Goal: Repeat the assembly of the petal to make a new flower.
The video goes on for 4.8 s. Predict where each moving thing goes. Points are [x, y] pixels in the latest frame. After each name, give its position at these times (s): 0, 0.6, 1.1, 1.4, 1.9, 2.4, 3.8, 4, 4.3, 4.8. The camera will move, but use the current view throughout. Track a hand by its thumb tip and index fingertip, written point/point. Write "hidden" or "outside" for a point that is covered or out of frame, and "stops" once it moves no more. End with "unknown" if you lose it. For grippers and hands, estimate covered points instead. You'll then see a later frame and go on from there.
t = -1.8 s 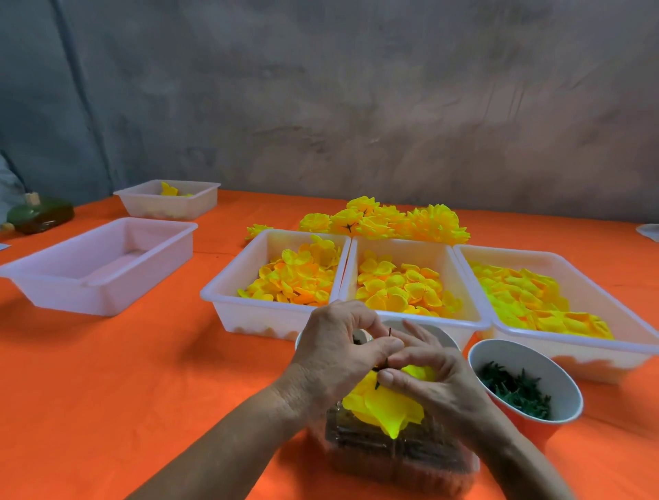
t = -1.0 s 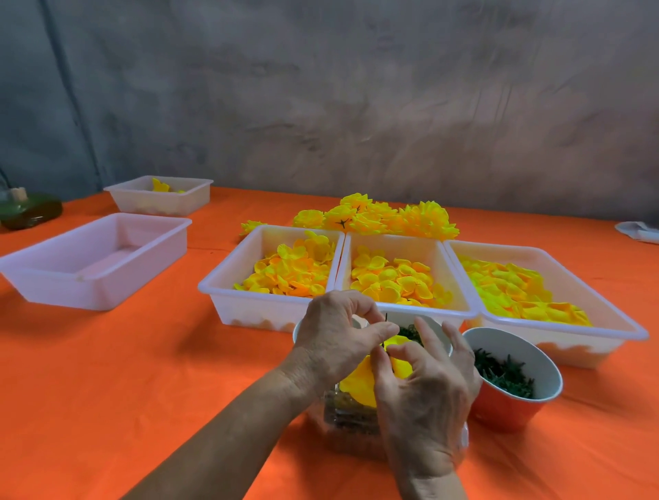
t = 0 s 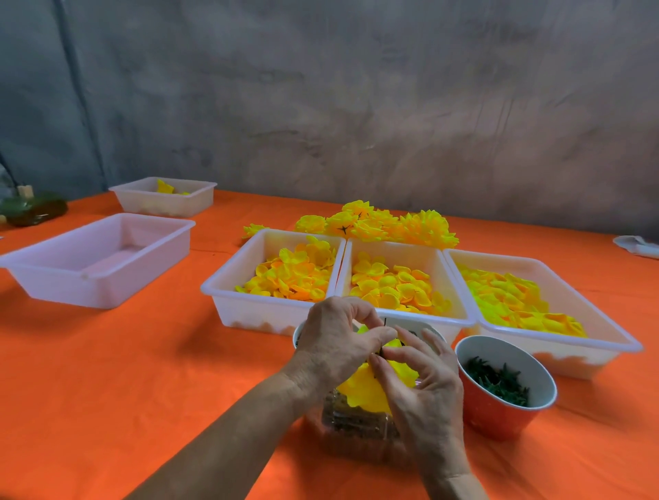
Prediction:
yellow artificial rose: [377, 375] [377, 373] [380, 374] [380, 373] [376, 370] [376, 362] hidden hidden [437, 287] [423, 283]
left hand: [399, 326]/[384, 334] [395, 333]/[382, 339] [378, 355]/[380, 352] [370, 350]/[376, 344] [336, 339]/[346, 340] [325, 338]/[340, 336] [394, 344]/[386, 349] [375, 289]/[382, 300] [417, 248]/[410, 267] [415, 245]/[414, 239]
right hand: [365, 361]/[369, 354] [367, 359]/[372, 364] [374, 363]/[373, 351] [373, 364]/[372, 351] [370, 361]/[371, 357] [373, 346]/[376, 342] unknown

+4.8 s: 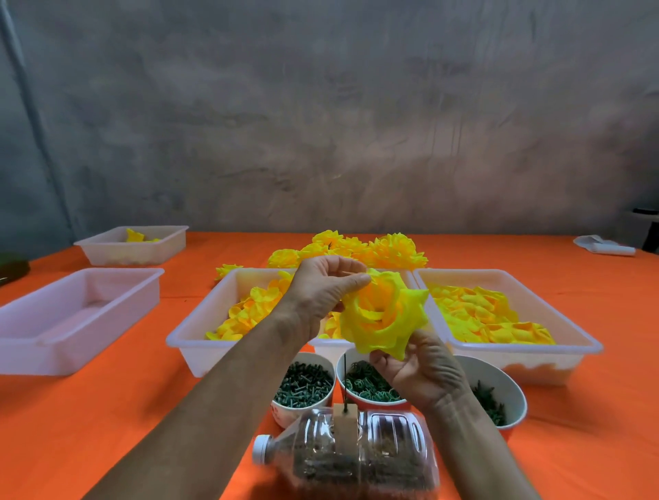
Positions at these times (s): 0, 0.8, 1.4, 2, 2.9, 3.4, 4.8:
yellow artificial rose: [382, 312] [364, 306] [362, 308] [353, 324] [355, 314] [353, 316] [354, 321]
left hand: [370, 276]/[368, 270] [352, 288]/[342, 288] [351, 301]/[340, 308] [341, 309]/[326, 314] [331, 315]/[325, 317] [323, 317]/[329, 314] [356, 316]/[345, 312]
right hand: [380, 320]/[373, 310] [360, 322]/[356, 314] [356, 322]/[354, 323] [346, 342]/[345, 337] [348, 333]/[347, 323] [343, 333]/[344, 322] [344, 337]/[344, 329]

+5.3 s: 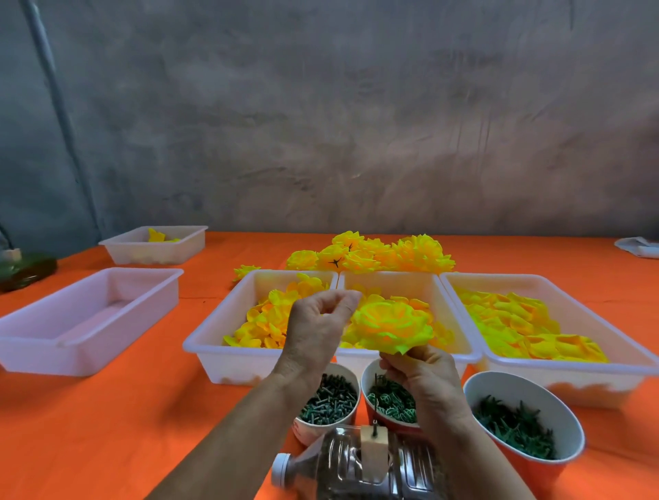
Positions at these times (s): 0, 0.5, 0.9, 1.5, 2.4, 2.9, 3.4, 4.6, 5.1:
yellow artificial rose: [392, 326] [388, 331] [393, 324] [395, 325] [392, 332] [386, 347] [402, 331] [397, 337] [403, 340]
left hand: [359, 293]/[366, 297] [364, 314]/[352, 324] [355, 302]/[343, 313] [368, 316]/[362, 332] [360, 326]/[358, 329] [357, 314]/[361, 318] [375, 320]/[366, 328] [386, 332]/[382, 314] [409, 338]/[398, 346]
right hand: [379, 349]/[381, 348] [374, 354]/[377, 346] [383, 344]/[388, 345] [386, 350]/[390, 340] [382, 352]/[382, 339] [373, 370]/[376, 363] [386, 348]/[388, 335] unknown

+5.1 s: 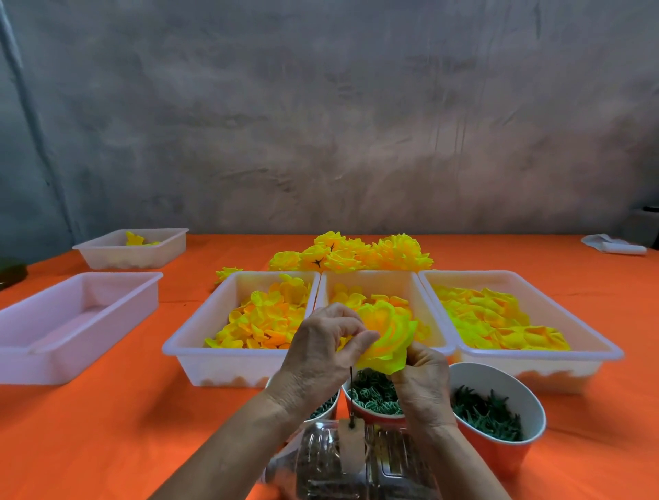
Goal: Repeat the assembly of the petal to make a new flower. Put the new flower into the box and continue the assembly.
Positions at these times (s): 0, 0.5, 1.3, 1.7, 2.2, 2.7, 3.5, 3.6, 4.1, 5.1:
yellow artificial rose: [379, 335] [376, 319] [382, 311] [377, 302] [342, 255] [310, 238] hidden hidden hidden hidden
small yellow petal piece: hidden hidden hidden hidden hidden hidden hidden hidden [266, 301] [301, 286]
left hand: [383, 332]/[374, 340] [394, 332]/[380, 312] [375, 301]/[375, 306] [348, 279]/[352, 273] [315, 281]/[323, 295] [305, 271]/[313, 285] [268, 296]/[271, 292] [264, 302]/[268, 296] [262, 314]/[252, 301] [295, 285]/[291, 276]
right hand: [361, 347]/[365, 341] [365, 338]/[366, 339] [372, 332]/[374, 339] [371, 318]/[373, 320] [340, 278]/[341, 274] [304, 258]/[306, 258] [321, 291]/[315, 292] [321, 290]/[316, 292] [322, 288]/[317, 294] [298, 285]/[298, 286]

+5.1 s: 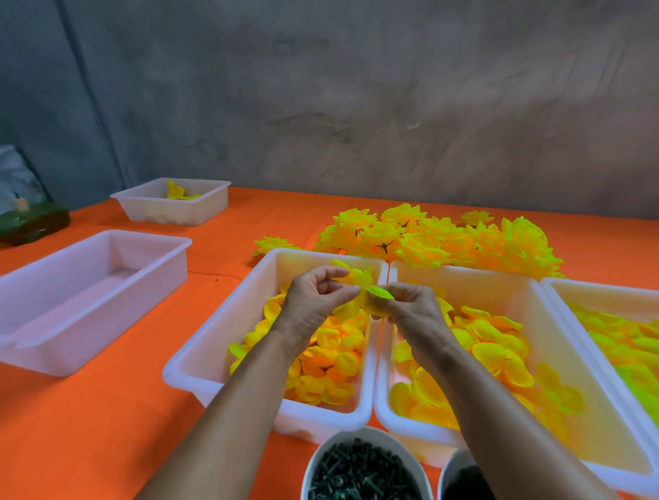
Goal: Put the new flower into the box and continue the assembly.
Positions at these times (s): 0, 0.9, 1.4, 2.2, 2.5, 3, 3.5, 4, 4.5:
small yellow petal piece: [366, 293] [354, 308] [345, 322] hidden hidden hidden hidden hidden hidden
yellow four-lobed petal piece: hidden hidden hidden [460, 335] [449, 330] [469, 317] [461, 316] [465, 319] [469, 323]
left hand: [356, 290]/[352, 274] [357, 303]/[354, 304] [356, 327]/[328, 326] [455, 313]/[450, 313] [447, 311]/[444, 293] [459, 284]/[452, 288] [454, 291]/[460, 297] [458, 298]/[460, 306] [465, 306]/[461, 308]
right hand: [362, 293]/[363, 296] [372, 293]/[371, 283] [495, 321]/[491, 313] [470, 334]/[474, 335] [468, 319]/[467, 320] [490, 307]/[486, 301] [484, 301]/[473, 306] [489, 303]/[478, 301] [489, 304]/[503, 322]

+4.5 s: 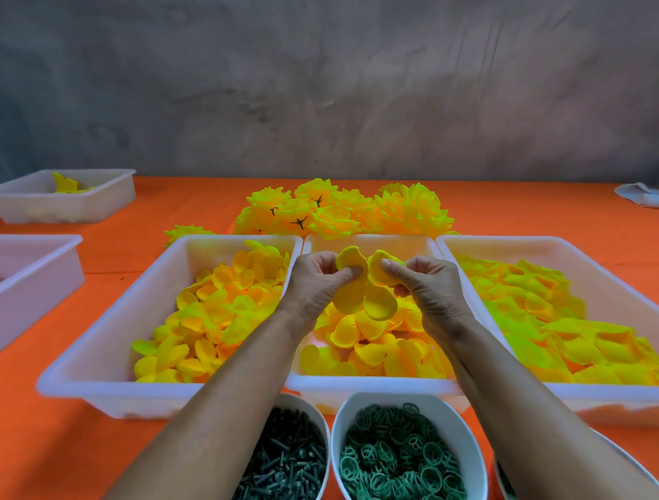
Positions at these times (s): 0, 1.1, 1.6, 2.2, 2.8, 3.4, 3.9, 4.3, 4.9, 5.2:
yellow four-lobed petal piece: [367, 281] [350, 267] [317, 253] [305, 243] [367, 276] [365, 283] [369, 279] [373, 280] [365, 267] [368, 277]
yellow four-lobed petal piece: hidden [374, 273] [386, 252] [356, 305] [353, 333] stops
left hand: [363, 266]/[358, 269] [354, 253]/[355, 255] [316, 245]/[317, 246] [292, 232]/[301, 239] [370, 293]/[373, 280] [368, 278]/[365, 262] [382, 280]/[367, 250] [384, 285]/[378, 276] [355, 256]/[351, 261] [359, 264]/[363, 236]
right hand: [382, 262]/[395, 276] [374, 269]/[395, 266] [395, 264]/[400, 251] [369, 298]/[387, 298] [370, 275]/[362, 289] [369, 271]/[368, 279] [379, 264]/[392, 283] [375, 259]/[376, 277] [375, 267]/[380, 269] [377, 261]/[396, 277]

